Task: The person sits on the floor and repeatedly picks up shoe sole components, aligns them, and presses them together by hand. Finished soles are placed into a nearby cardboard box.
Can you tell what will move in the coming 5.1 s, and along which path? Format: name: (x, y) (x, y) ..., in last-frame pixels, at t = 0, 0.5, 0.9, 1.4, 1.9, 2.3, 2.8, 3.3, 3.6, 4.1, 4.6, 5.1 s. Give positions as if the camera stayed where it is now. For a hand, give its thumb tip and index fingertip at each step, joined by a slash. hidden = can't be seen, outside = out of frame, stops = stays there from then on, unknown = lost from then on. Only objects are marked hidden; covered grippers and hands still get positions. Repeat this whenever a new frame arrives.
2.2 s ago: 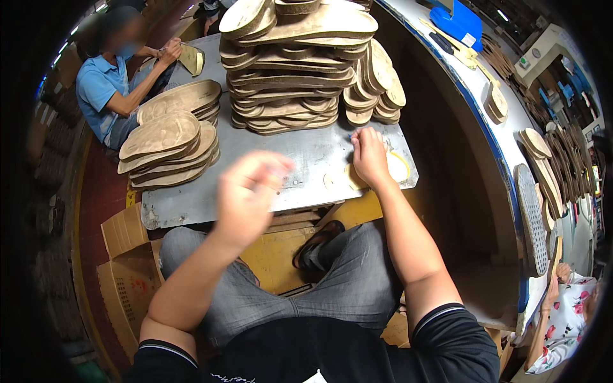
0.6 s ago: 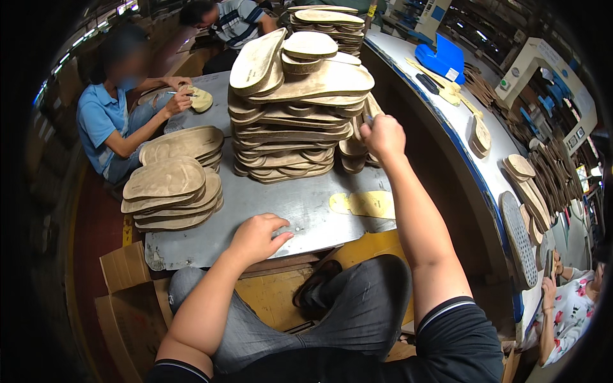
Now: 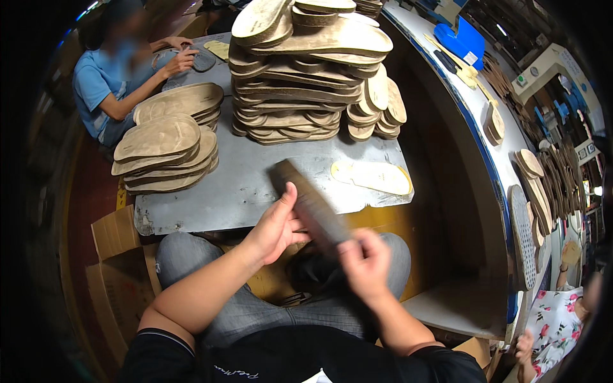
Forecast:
yellow sole-shaped template: (372, 176) (367, 172) (366, 160) (370, 152) (376, 147) (363, 154) (330, 167) (291, 172) (295, 173) (296, 193) (301, 194) (296, 197)
thin white pen with blue tip: hidden hidden hidden hidden hidden hidden hidden (345, 154) (355, 147) (344, 168) (354, 170) (347, 169)
shoe sole with grey dimpled tread and tan top: (311, 206) (266, 187) (269, 197) (277, 193) (275, 164) stops
shoe sole with grey dimpled tread and tan top: (305, 213) (289, 208) (289, 208) (227, 209) (284, 222) (273, 203) (299, 204) (296, 203) (296, 203) (296, 203) (294, 214) (294, 216)
left hand: (289, 185)/(306, 197) (279, 216)/(286, 167) (278, 218)/(291, 181) (273, 214)/(288, 176) (282, 196)/(268, 176) (248, 203)/(248, 200) (253, 218)/(238, 196) (259, 204)/(248, 162) (249, 198)/(256, 179) (258, 227)/(259, 203) (271, 218)/(272, 198) (268, 219)/(274, 198)
right hand: (343, 245)/(349, 239) (396, 177)/(411, 182) (403, 173)/(406, 181) (406, 168)/(405, 178) (410, 169)/(408, 175) (406, 166)/(404, 173) (381, 163)/(382, 165) (340, 154)/(341, 148) (346, 161)/(342, 150) (334, 179)/(340, 169) (340, 181)/(350, 175) (329, 184)/(347, 173)

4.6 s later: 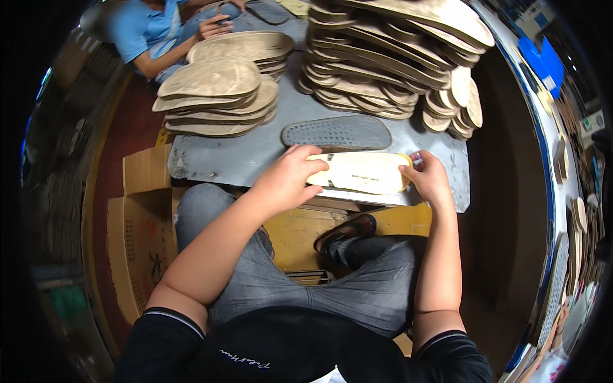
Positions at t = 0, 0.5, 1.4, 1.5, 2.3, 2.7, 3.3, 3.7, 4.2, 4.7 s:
yellow sole-shaped template: (358, 172) (353, 173) (349, 173) (349, 174) (344, 177) (341, 177) (345, 177) (343, 177) (342, 178) (354, 162)
thin white pen with blue tip: (417, 161) (411, 158) (362, 159) (365, 175) (338, 152) (340, 148) (339, 145) (340, 144) (338, 144) (343, 171)
right hand: (400, 169)/(411, 165) (388, 169)/(409, 163) (356, 143)/(344, 158) (352, 150)/(351, 155) (335, 152)/(334, 152) (332, 156)/(332, 154) (333, 150)/(334, 150) (333, 150)/(335, 150) (332, 150)/(333, 149) (334, 184)/(333, 182)

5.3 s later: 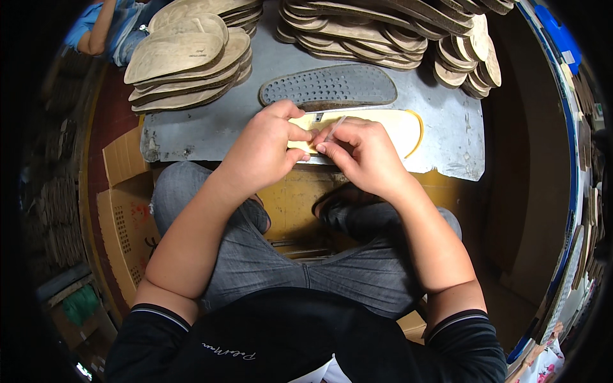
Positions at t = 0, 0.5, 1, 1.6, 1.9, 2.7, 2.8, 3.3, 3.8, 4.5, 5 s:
yellow sole-shaped template: (358, 117) (361, 116) (353, 130) (355, 96) (368, 103) (363, 95) (361, 95) (364, 98) (361, 98) (345, 98) (344, 100)
thin white pen with blue tip: (334, 128) (334, 124) (425, 123) (445, 112) (446, 115) (424, 109) (423, 109) (438, 119) (431, 117) (358, 64) (350, 64)
shoe sole with grey dimpled tread and tan top: (328, 87) (328, 87) (328, 87) (335, 77) (346, 93) (360, 114) (360, 115) (360, 117) (354, 116) (334, 112) (334, 112)
left hand: (303, 157)/(313, 136) (303, 158)/(314, 136) (303, 149)/(313, 119) (288, 110)/(294, 67) (297, 110)/(310, 74) (304, 110)/(323, 74) (303, 108)/(322, 77) (308, 111)/(327, 88) (310, 112)/(322, 91) (318, 115)/(326, 95) (316, 114)/(324, 96)
right hand: (324, 145)/(324, 144) (324, 140)/(321, 140) (410, 118)/(416, 107) (432, 101)/(435, 87) (440, 107)/(445, 104) (419, 93)/(427, 95) (416, 94)/(424, 95) (415, 114)/(426, 110) (407, 111)/(421, 104) (338, 70)/(338, 74) (337, 67)/(337, 70)

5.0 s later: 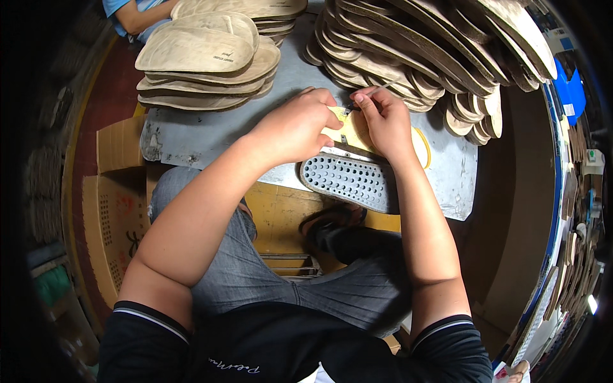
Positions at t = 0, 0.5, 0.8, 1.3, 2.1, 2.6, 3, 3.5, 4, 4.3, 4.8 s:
yellow sole-shaped template: (356, 132) (358, 132) (356, 132) (357, 134) (387, 129) (393, 131) (399, 134) (380, 120) (444, 153) (446, 175) (446, 175)
thin white pen with blue tip: (368, 97) (373, 92) (362, 97) (364, 111) (364, 113) (359, 113) (362, 111) hidden hidden hidden hidden
shoe sole with grey dimpled tread and tan top: (354, 150) (354, 150) (354, 150) (354, 150) (354, 150) (354, 150) (354, 150) (354, 150) (374, 140) (354, 130) (346, 128)
shoe sole with grey dimpled tread and tan top: (356, 182) (356, 182) (356, 182) (356, 182) (356, 182) (356, 182) (356, 182) (356, 182) (356, 182) (356, 182) (392, 178)
left hand: (327, 141)/(338, 125) (326, 142)/(337, 124) (325, 142)/(336, 124) (324, 140)/(336, 124) (325, 141)/(332, 127) (324, 140)/(332, 127) (325, 141)/(332, 126) (348, 121)/(368, 89) (326, 144)/(354, 99) (306, 136)/(328, 87) (325, 153)/(342, 106)
right hand: (355, 98)/(353, 100) (354, 98)/(351, 99) (350, 100)/(349, 101) (356, 114)/(353, 116) (347, 127)/(347, 126) (345, 127)/(345, 126) (346, 122)/(345, 120) (391, 138)/(396, 112) (430, 171)/(456, 169) (385, 173)/(414, 150) (416, 187)/(421, 171)

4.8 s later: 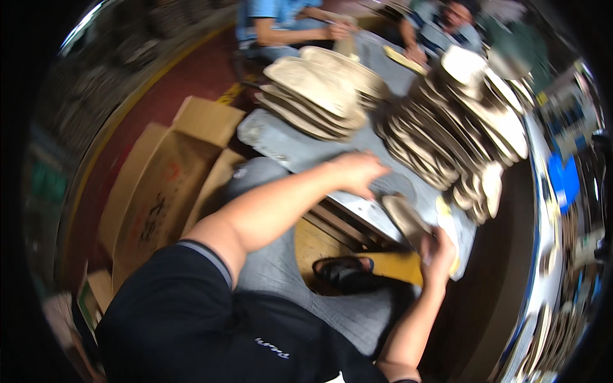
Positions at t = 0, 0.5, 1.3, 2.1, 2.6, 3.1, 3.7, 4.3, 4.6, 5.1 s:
thin white pen with blue tip: hidden (406, 244) (378, 202) (374, 222) (393, 239) (397, 229) (443, 240) (392, 212) (363, 196) (380, 209)
shoe sole with grey dimpled tread and tan top: (389, 182) (338, 243) (193, 210) (204, 224) (202, 217) hidden hidden hidden hidden hidden
shoe sole with grey dimpled tread and tan top: (410, 222) (366, 208) (198, 200) (210, 215) (212, 212) (198, 207) stops
shoe sole with grey dimpled tread and tan top: (490, 178) (490, 178) (490, 178) (490, 178) (490, 178) (490, 178) (490, 178) (490, 178) (491, 173) (488, 209)
left hand: (366, 199)/(387, 171) (354, 204)/(371, 203) (198, 202)/(199, 202) (208, 218)/(210, 219) (208, 214)/(202, 219) (210, 238)/(198, 227) (198, 242)/(190, 240) (378, 198)/(372, 184) (369, 205)/(365, 193) (383, 218)/(382, 206)
right hand: (424, 238)/(430, 228) (393, 217)/(396, 209) (360, 185)/(363, 177) (362, 203)/(361, 202) (382, 220)/(380, 218) (393, 222)/(392, 216) (449, 234)/(447, 232) (453, 234)/(463, 234) (458, 185)/(488, 181) (505, 233)/(506, 231)

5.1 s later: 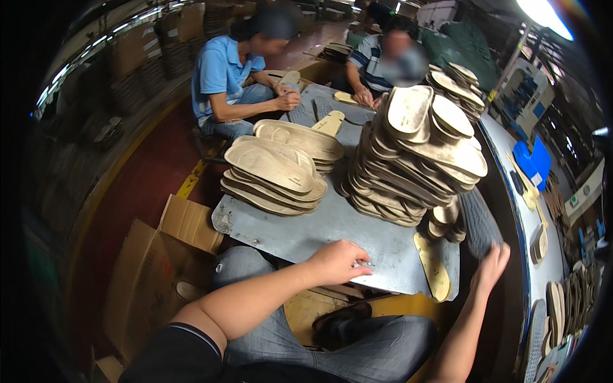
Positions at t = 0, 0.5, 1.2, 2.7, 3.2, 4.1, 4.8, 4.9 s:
thin white pen with blue tip: (364, 264) hidden hidden hidden (373, 249) hidden (474, 278) (467, 271)
shoe sole with grey dimpled tread and tan top: (470, 228) (370, 264) (395, 257) (358, 219) (364, 226) (364, 226) (371, 228) (368, 231)
shoe sole with grey dimpled tread and tan top: (481, 224) (347, 283) (303, 249) (352, 286) (357, 258) (341, 258) (361, 263) (361, 263)
left hand: (369, 273)/(365, 261) (367, 266)/(376, 266) (297, 219)/(315, 223) (360, 310)/(366, 264) (358, 284)/(378, 251) (343, 267)/(343, 269) (336, 233)/(348, 210) (334, 235)/(347, 215)
right hand: (493, 242)/(493, 240) (352, 329)/(379, 322) (401, 263)/(395, 264) (370, 234)/(382, 225) (448, 269)/(451, 274) (439, 281)/(447, 280) (462, 280)/(473, 275) (453, 277)/(466, 268)

